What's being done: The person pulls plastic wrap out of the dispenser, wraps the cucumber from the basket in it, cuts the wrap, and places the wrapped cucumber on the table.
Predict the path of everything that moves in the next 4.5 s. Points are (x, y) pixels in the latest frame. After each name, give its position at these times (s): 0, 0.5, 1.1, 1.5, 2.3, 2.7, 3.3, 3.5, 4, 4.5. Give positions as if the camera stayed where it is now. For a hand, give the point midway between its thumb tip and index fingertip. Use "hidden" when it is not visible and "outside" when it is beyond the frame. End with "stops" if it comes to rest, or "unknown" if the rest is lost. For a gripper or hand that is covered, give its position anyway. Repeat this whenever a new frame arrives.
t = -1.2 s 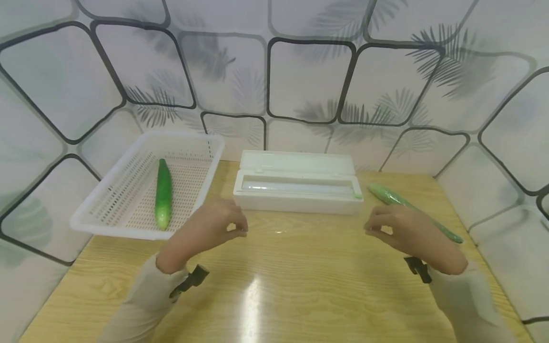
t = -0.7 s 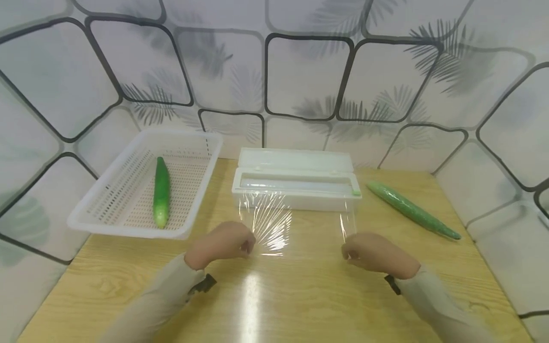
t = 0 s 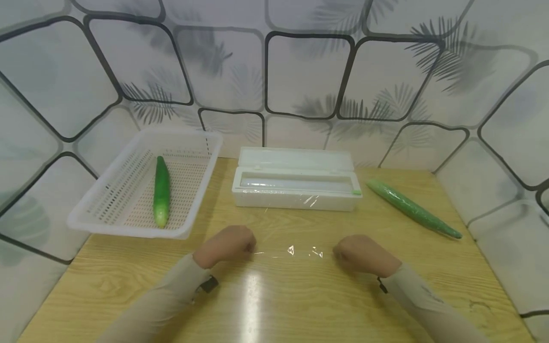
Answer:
green cucumber: (161, 192) (161, 192) (161, 192) (161, 192) (161, 192) (163, 191) (165, 190) (164, 186) (159, 175) (169, 165)
left hand: (248, 253) (246, 249) (246, 246) (241, 236) (164, 166) (165, 179) (166, 183) (166, 186) (160, 177) (175, 165)
right hand: (342, 256) (341, 253) (343, 228) (354, 174) stops

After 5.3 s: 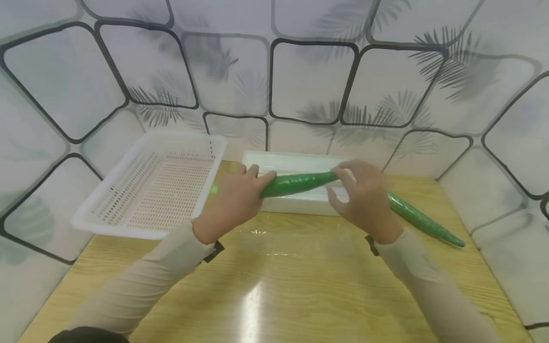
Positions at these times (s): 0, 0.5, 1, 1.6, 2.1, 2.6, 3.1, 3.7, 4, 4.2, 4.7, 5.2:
green cucumber: (274, 187) (292, 207) (298, 235) stops
left hand: (266, 186) (288, 208) (289, 236) (285, 236) (271, 234) (277, 236) (286, 237) stops
right hand: (332, 178) (317, 209) (314, 237) (310, 239) (309, 238) (310, 239) (320, 229) (339, 256) (337, 255) (337, 254) (341, 254) (340, 248)

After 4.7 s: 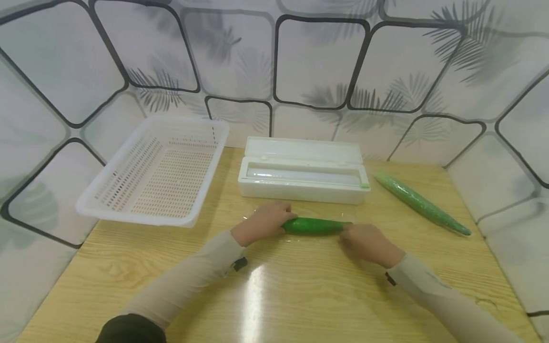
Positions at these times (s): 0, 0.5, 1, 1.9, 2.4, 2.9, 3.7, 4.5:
right hand: (345, 243) (344, 237) (346, 230) (344, 228) (348, 224) (346, 218) (328, 223) (342, 219)

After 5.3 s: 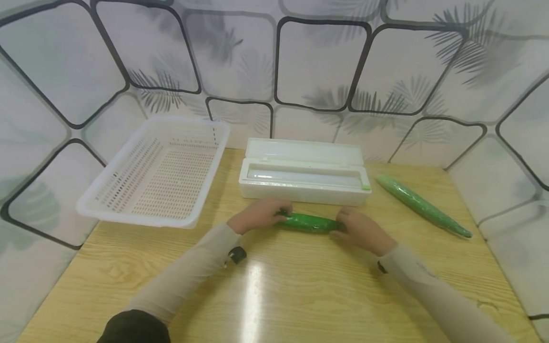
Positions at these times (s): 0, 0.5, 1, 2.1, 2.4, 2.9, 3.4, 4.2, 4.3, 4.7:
left hand: (288, 218) (287, 219) (284, 202) (291, 217) (290, 216) (290, 216) (290, 216) (293, 215) (293, 212) (293, 210)
right hand: (335, 229) (336, 226) (335, 226) (336, 225) (336, 222) (330, 221) (313, 221) (314, 215) stops

